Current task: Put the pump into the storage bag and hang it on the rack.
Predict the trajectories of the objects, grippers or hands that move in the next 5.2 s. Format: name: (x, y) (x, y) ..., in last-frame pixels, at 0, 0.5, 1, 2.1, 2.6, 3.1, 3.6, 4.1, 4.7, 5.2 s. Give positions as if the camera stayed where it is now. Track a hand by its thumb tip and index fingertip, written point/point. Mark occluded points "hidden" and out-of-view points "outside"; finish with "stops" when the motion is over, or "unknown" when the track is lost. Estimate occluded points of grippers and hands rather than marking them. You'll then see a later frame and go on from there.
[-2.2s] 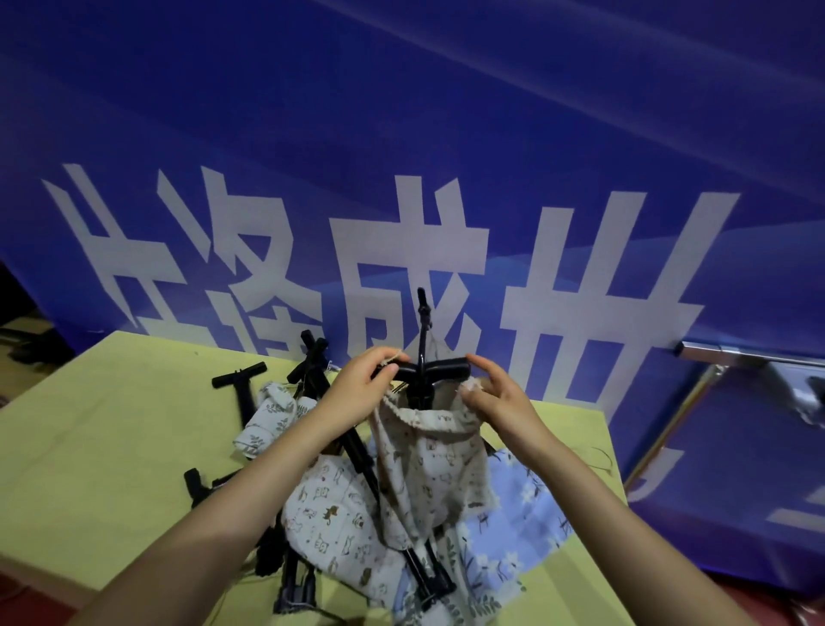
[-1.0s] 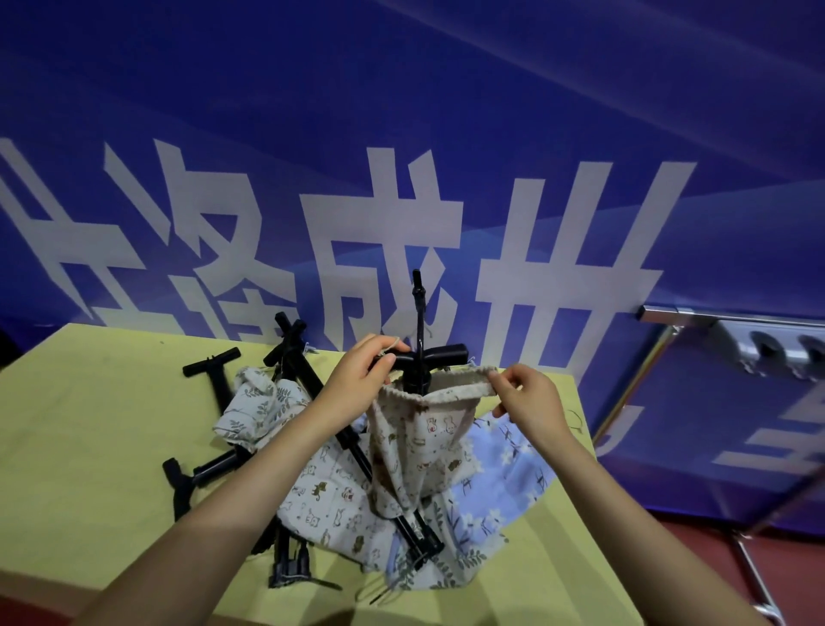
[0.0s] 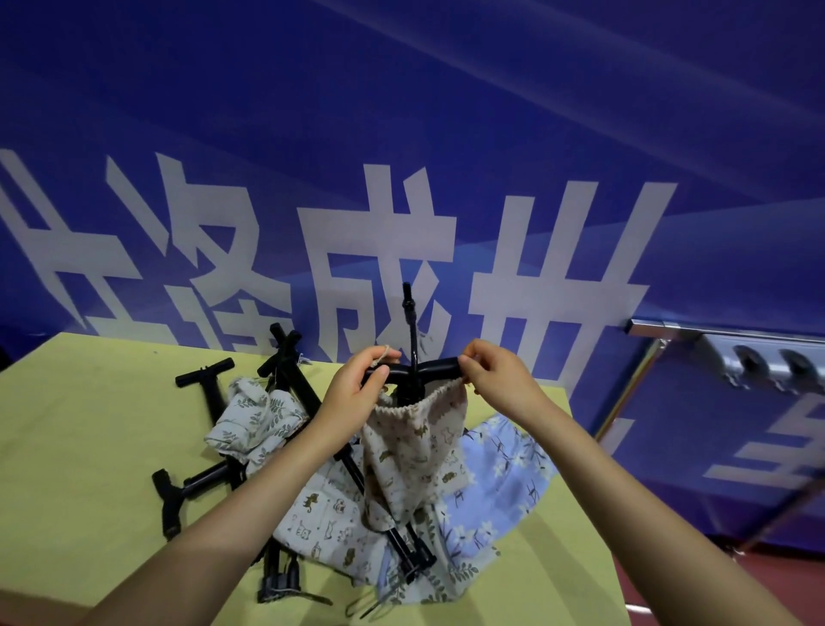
black hand pump: (411, 386) (422, 386) (421, 387) (386, 403) (391, 383) (381, 405) (455, 400) (607, 429) (725, 441) (725, 435)
beige animal-print drawstring bag: (412, 449) (417, 454) (419, 451) (407, 467) (402, 459) (414, 455) (480, 452) (599, 499) (716, 491) (692, 485)
left hand: (384, 365)/(397, 350) (402, 365)/(408, 343) (395, 361)/(393, 336) (388, 353)/(412, 341) (383, 353)/(398, 342) (372, 321)/(388, 314) (454, 350)/(453, 335) (630, 358)/(618, 371) (742, 387)/(753, 402) (743, 386)/(758, 400)
right hand: (461, 355)/(463, 372) (453, 353)/(452, 368) (464, 342)/(462, 351) (391, 382)/(408, 373) (423, 349)/(426, 359) (382, 322)/(380, 335) (454, 302)/(448, 312) (642, 333)/(644, 340) (777, 394)/(792, 408) (771, 389)/(777, 393)

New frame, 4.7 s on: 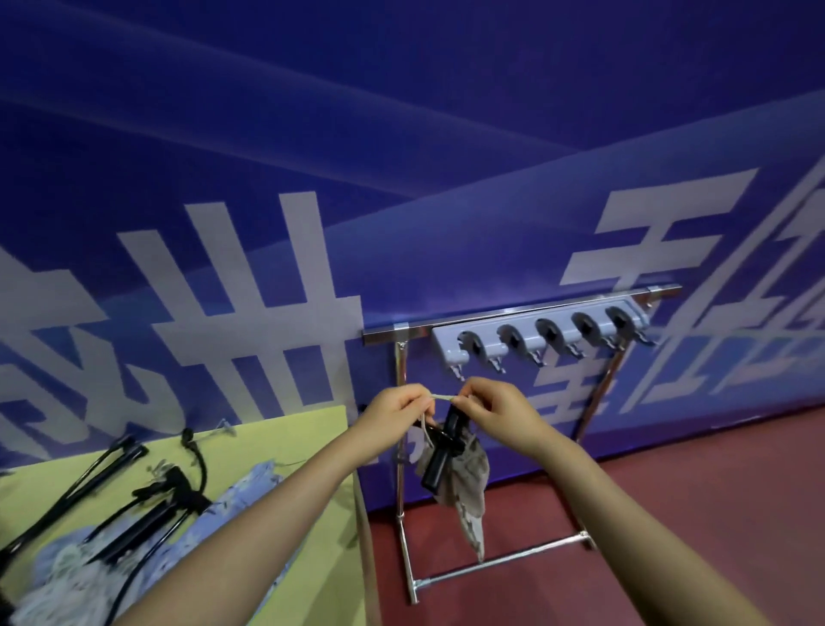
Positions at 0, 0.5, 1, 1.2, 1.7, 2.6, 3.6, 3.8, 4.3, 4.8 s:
black hand pump: (445, 445) (465, 426) (453, 426) (457, 430) (454, 418) (444, 421) stops
beige animal-print drawstring bag: (464, 484) (460, 473) (446, 459) (443, 461) (443, 433) (424, 454) stops
blue floral drawstring bag: (232, 510) (232, 510) (232, 510) (232, 510) (232, 510) (232, 510) (216, 561) (203, 566) (211, 565) (113, 501)
left hand: (427, 399)/(432, 416) (452, 384)/(461, 398) (443, 388)/(452, 397) (448, 389)/(455, 400) (402, 370)/(420, 377) outside (18, 555)/outside (14, 560)/outside (72, 554)/(71, 578) (133, 425)/(171, 437)
right hand: (454, 400)/(464, 412) (480, 377)/(480, 383) (465, 383)/(464, 385) (459, 384)/(455, 387) (465, 385)/(455, 391) (131, 558)/(132, 577) (198, 539)/(251, 520) (231, 553)/(222, 567) (244, 548)/(247, 554) (173, 449)/(176, 463)

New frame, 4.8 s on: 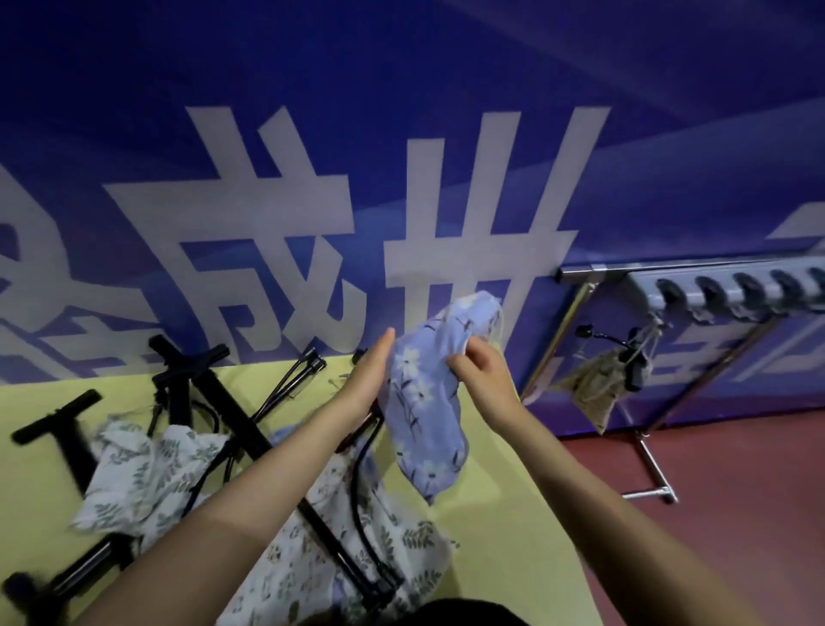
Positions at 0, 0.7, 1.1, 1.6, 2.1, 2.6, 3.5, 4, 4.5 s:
blue floral drawstring bag: (432, 394) (356, 431) (321, 401) (321, 430) (304, 424) (300, 430) (323, 427) (306, 425) (327, 419)
left hand: (396, 332)/(412, 348) (365, 333)/(380, 338) (310, 314)/(326, 303) (305, 323)/(323, 312) (320, 339)/(314, 329) (320, 340)/(327, 345) (314, 377)/(342, 345) (300, 360)/(310, 352) (272, 369)/(287, 367)
right hand: (449, 356)/(462, 369) (397, 338)/(383, 343) (393, 348)/(400, 337) (341, 329)/(325, 318) (325, 343)/(327, 362) (333, 336)/(332, 353) (351, 363)/(358, 355) (348, 385)/(360, 401) (391, 361)/(399, 386)

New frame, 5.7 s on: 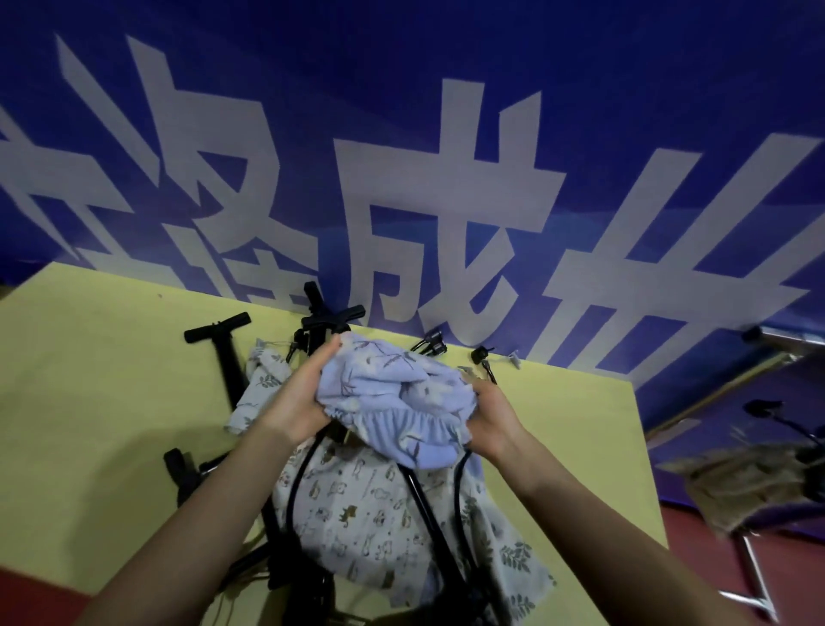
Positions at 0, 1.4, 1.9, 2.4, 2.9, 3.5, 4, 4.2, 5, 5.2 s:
blue floral drawstring bag: (397, 400) (390, 417) (392, 411) (388, 410) (359, 492) (351, 507) (379, 429) (389, 429) (596, 454) (597, 487)
left hand: (343, 334)/(378, 346) (361, 392)/(370, 392) (367, 367)/(377, 383) (386, 356)/(414, 372) (308, 418)/(341, 412) (350, 399)/(371, 383) (335, 345)/(360, 358) (322, 369)/(333, 376) (495, 384)/(508, 382) (507, 417)/(510, 420)
right hand: (446, 375)/(416, 376) (435, 390)/(436, 389) (439, 371)/(439, 366) (391, 407)/(383, 410) (406, 458)/(396, 444) (426, 455)/(421, 490) (441, 412)/(439, 417) (460, 419)/(473, 417) (666, 416)/(658, 413) (646, 442)/(638, 443)

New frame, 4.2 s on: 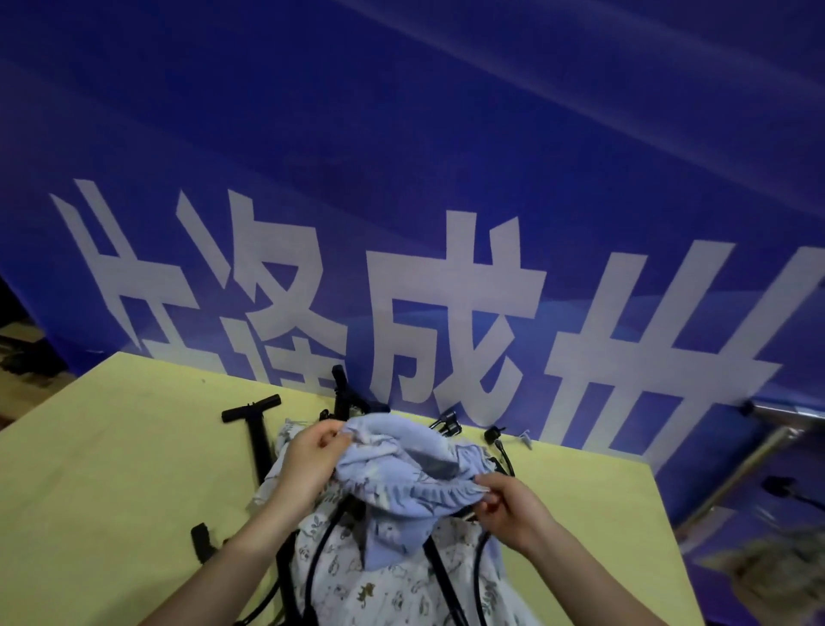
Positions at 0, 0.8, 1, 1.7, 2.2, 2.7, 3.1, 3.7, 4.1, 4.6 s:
blue floral drawstring bag: (407, 480) (589, 499) (596, 537) (567, 577) stops
black hand pump with white logo: (432, 552) (432, 552) (432, 552) (432, 552) (434, 491) (447, 462) (409, 434) (377, 467) (405, 442) (443, 415)
left hand: (349, 432)/(359, 437) (502, 447)/(514, 445) (516, 482)/(519, 485) (394, 469)/(394, 471) (414, 472)/(419, 486) (428, 410)/(428, 427) (378, 352)/(379, 373) (333, 377)/(345, 386) (388, 380)/(395, 390) (434, 372)/(433, 382)
right hand: (473, 488)/(486, 485) (666, 480)/(659, 478) (652, 509)/(644, 510) (444, 551)/(447, 542) (448, 577)/(454, 588) (447, 535)/(446, 545) (463, 524)/(463, 512) (529, 497)/(510, 500) (556, 498)/(545, 507) (545, 500)/(539, 501)

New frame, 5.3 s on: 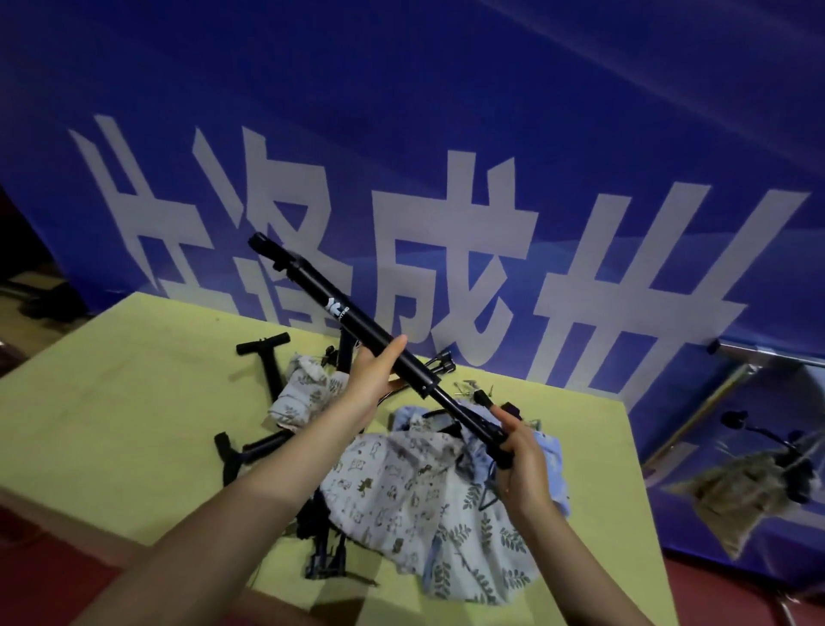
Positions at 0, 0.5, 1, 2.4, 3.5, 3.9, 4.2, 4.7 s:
blue floral drawstring bag: (548, 465) (548, 465) (548, 465) (537, 504) (534, 496) stops
black hand pump with white logo: (380, 346) (382, 356) (414, 351) (441, 319) (444, 379) (448, 398) (431, 388) (453, 395)
left hand: (404, 340)/(398, 342) (404, 356)/(404, 357) (447, 366)/(442, 362) (453, 354)/(450, 339) (444, 376)/(451, 381) (455, 407)/(452, 407) (447, 401)/(443, 400) (458, 384)/(466, 402)
right hand: (502, 446)/(488, 411) (494, 439)/(482, 445) (506, 444)/(492, 467) (509, 479)/(512, 493) (527, 375)/(525, 372) (524, 340)/(510, 340) (535, 334)/(521, 334) (526, 327)/(518, 337)

